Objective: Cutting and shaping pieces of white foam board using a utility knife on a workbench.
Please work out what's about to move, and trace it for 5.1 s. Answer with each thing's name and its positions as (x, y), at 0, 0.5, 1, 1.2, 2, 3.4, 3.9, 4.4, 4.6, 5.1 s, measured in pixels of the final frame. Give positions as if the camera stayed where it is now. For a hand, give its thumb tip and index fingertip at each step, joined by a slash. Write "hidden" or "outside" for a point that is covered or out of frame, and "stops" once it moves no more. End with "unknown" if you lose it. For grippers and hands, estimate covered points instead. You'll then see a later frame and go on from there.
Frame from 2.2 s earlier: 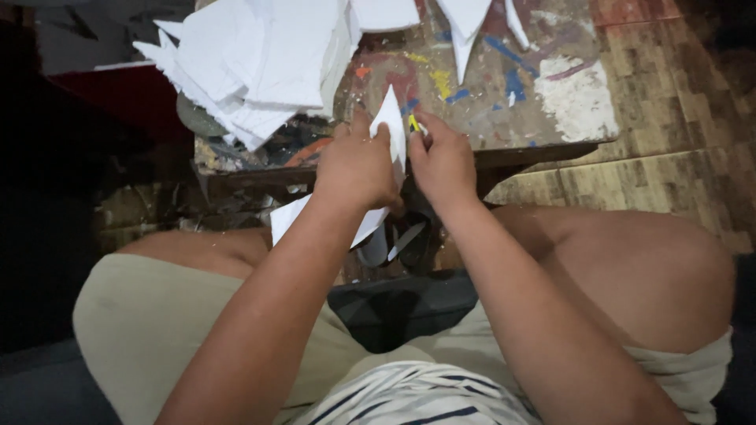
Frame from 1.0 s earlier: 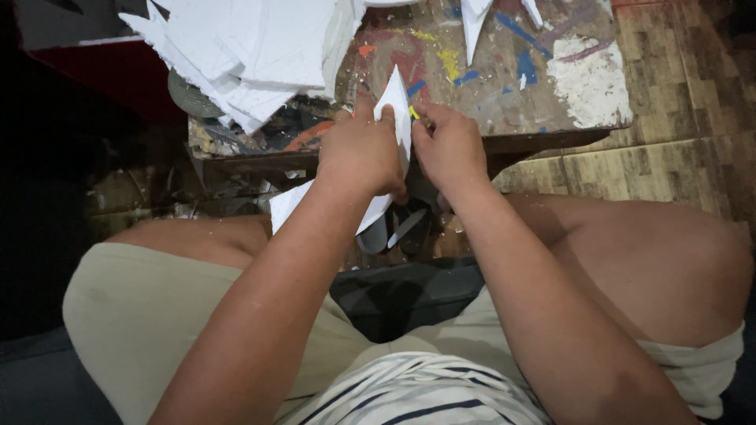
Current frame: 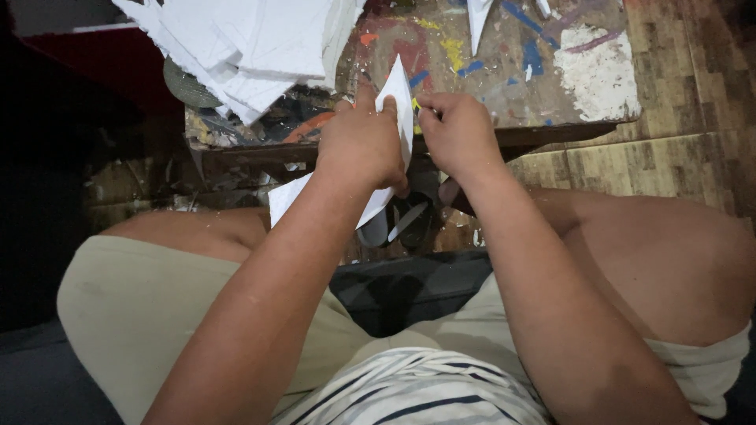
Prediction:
curved pointed white foam piece: (395, 130) (395, 129) (396, 129) (397, 129) (398, 105) stops
yellow utility knife: (416, 105) (417, 106) (429, 97) (433, 91) (427, 101) (423, 110) (421, 109) (421, 106) stops
left hand: (400, 188)/(386, 102) (404, 196)/(386, 96) (404, 194)/(386, 96) (405, 185)/(387, 93) (398, 135)/(395, 117) (402, 135)/(391, 112) (407, 132)/(391, 102) (406, 129)/(390, 110) (407, 129)/(392, 110) (408, 130)/(392, 103)
right hand: (426, 110)/(417, 102) (430, 114)/(420, 101) (438, 108)/(434, 90) (442, 101)/(437, 76) (432, 115)/(420, 96) (446, 125)/(425, 106) (444, 121)/(425, 104) (434, 114)/(419, 98) (437, 112)/(420, 98) (430, 111)/(420, 96)

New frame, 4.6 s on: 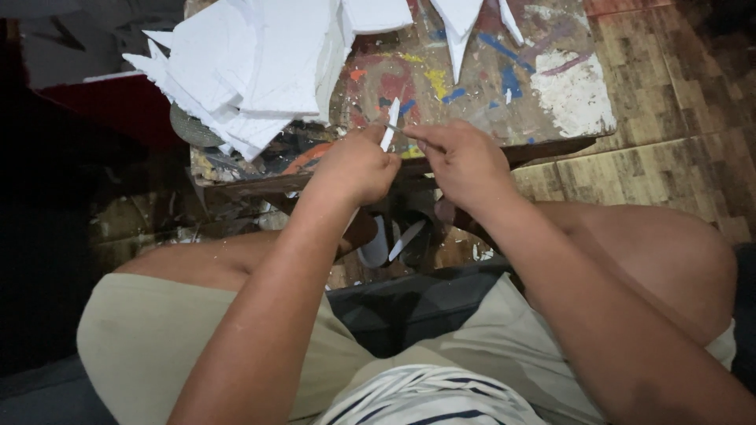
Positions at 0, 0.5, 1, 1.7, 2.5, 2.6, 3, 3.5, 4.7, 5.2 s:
curved pointed white foam piece: (387, 137) (388, 137) (388, 136) (355, 196) (387, 161) (391, 159) (433, 111) (414, 169) (361, 201) (359, 201)
yellow utility knife: (409, 135) (408, 131) (408, 130) (427, 126) (451, 109) (481, 85) (491, 81) (458, 96) (402, 140) (397, 137)
left hand: (398, 156)/(383, 139) (399, 156)/(382, 132) (396, 157)/(384, 135) (425, 174)/(394, 130) (401, 83)/(355, 66) (370, 79)/(341, 68) (405, 97)/(388, 86) (403, 134)/(409, 134) (374, 163)/(356, 152) (375, 160)/(354, 157)
right hand: (424, 139)/(408, 127) (418, 139)/(407, 126) (419, 139)/(407, 123) (434, 136)/(428, 118) (461, 98)/(455, 87) (464, 91)/(465, 80) (482, 108)/(484, 83) (458, 122)/(444, 71) (407, 157)/(389, 123) (419, 149)/(386, 116)

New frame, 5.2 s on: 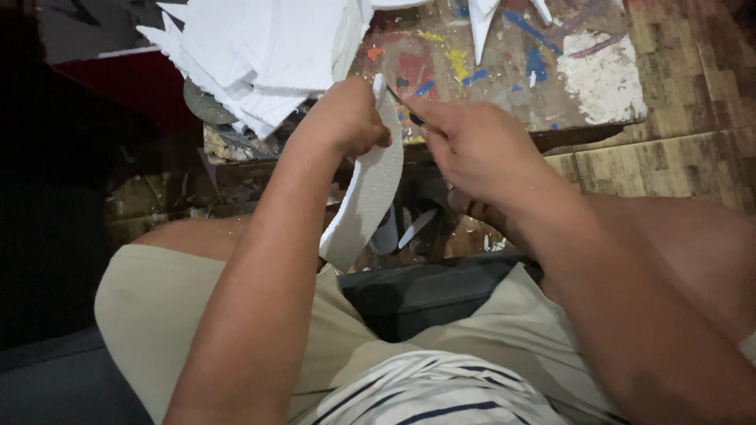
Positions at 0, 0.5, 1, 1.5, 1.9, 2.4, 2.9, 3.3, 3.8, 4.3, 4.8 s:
yellow utility knife: (413, 116) (413, 116) (411, 119) (411, 118) (411, 120) (411, 123) (411, 123) (410, 126) stops
right hand: (436, 129)/(403, 93) (425, 134)/(409, 103) (425, 130)/(407, 107) (427, 134)/(408, 105) (427, 137)/(409, 110) (427, 137)/(411, 113) (427, 138)/(407, 112) (426, 141)/(406, 115) stops

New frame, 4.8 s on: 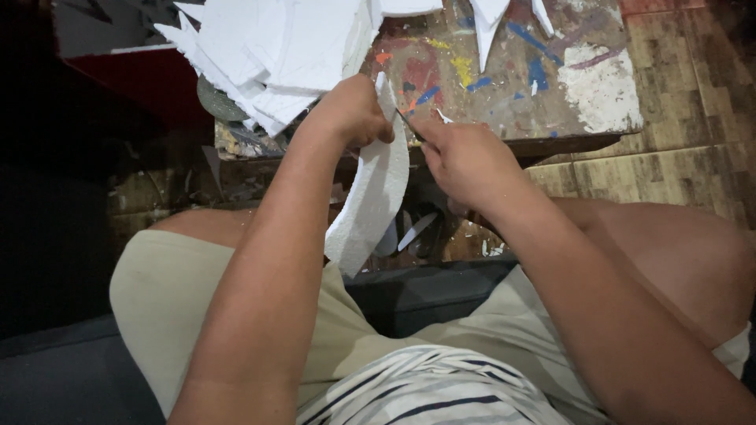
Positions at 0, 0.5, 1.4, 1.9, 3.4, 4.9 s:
yellow utility knife: (415, 132) (416, 135) (412, 135) (412, 135) (412, 135) (493, 83)
left hand: (391, 139)/(367, 130) (392, 140)/(372, 131) (389, 138)/(373, 133) (387, 138)/(374, 126) (390, 138)/(378, 109) (394, 125)/(384, 90)
right hand: (432, 147)/(413, 121) (431, 148)/(412, 119) (430, 154)/(412, 124) (429, 156)/(411, 124) (432, 160)/(417, 127) (492, 110)/(494, 57)

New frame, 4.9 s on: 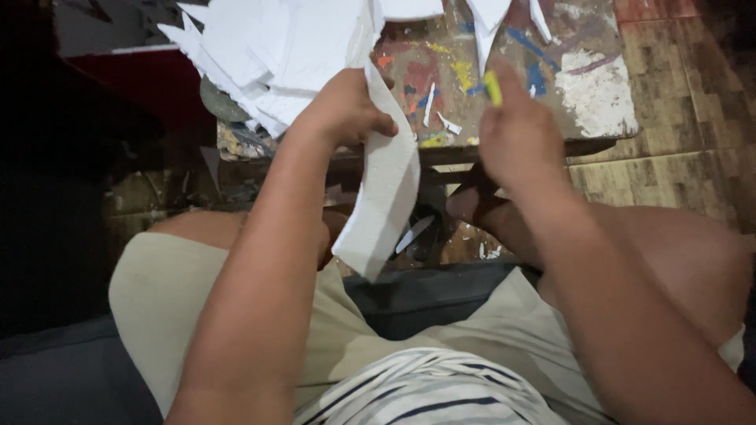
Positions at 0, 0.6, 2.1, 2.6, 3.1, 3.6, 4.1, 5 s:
curved pointed white foam piece: (387, 179) (419, 129) (403, 147) (382, 152) (372, 156) (380, 153) (401, 154) (404, 153)
yellow utility knife: (493, 89) (472, 114) (467, 62) (441, 78) (445, 85) (444, 86) (447, 78) (454, 81)
left hand: (394, 129)/(385, 94) (393, 55)/(376, 34) (433, 71)/(421, 53) (395, 43)/(411, 58) (406, 46)/(404, 51) (417, 57)/(402, 33) (436, 51)/(404, 24) (438, 53)/(404, 16)
right hand: (491, 115)/(493, 64) (448, 119)/(452, 111) (465, 91)/(444, 70) (447, 86)/(442, 56) (451, 95)/(435, 64) (454, 100)/(441, 65) (453, 93)/(443, 56) (458, 88)/(444, 54)

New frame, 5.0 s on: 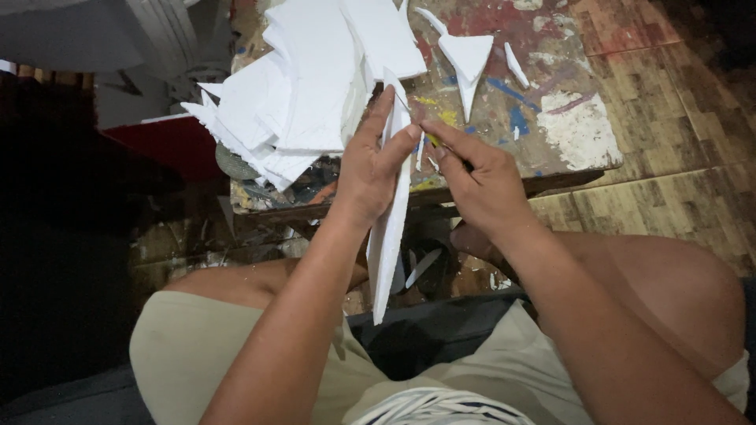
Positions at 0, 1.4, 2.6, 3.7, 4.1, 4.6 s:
yellow utility knife: (433, 139) (440, 136) (443, 133) (448, 126) stops
left hand: (415, 121)/(388, 86) (428, 136)/(405, 90) (426, 133)/(403, 83) (434, 141)/(413, 88) stops
right hand: (438, 145)/(423, 117) (442, 139)/(430, 111) (442, 140)/(432, 113) (452, 132)/(440, 108) stops

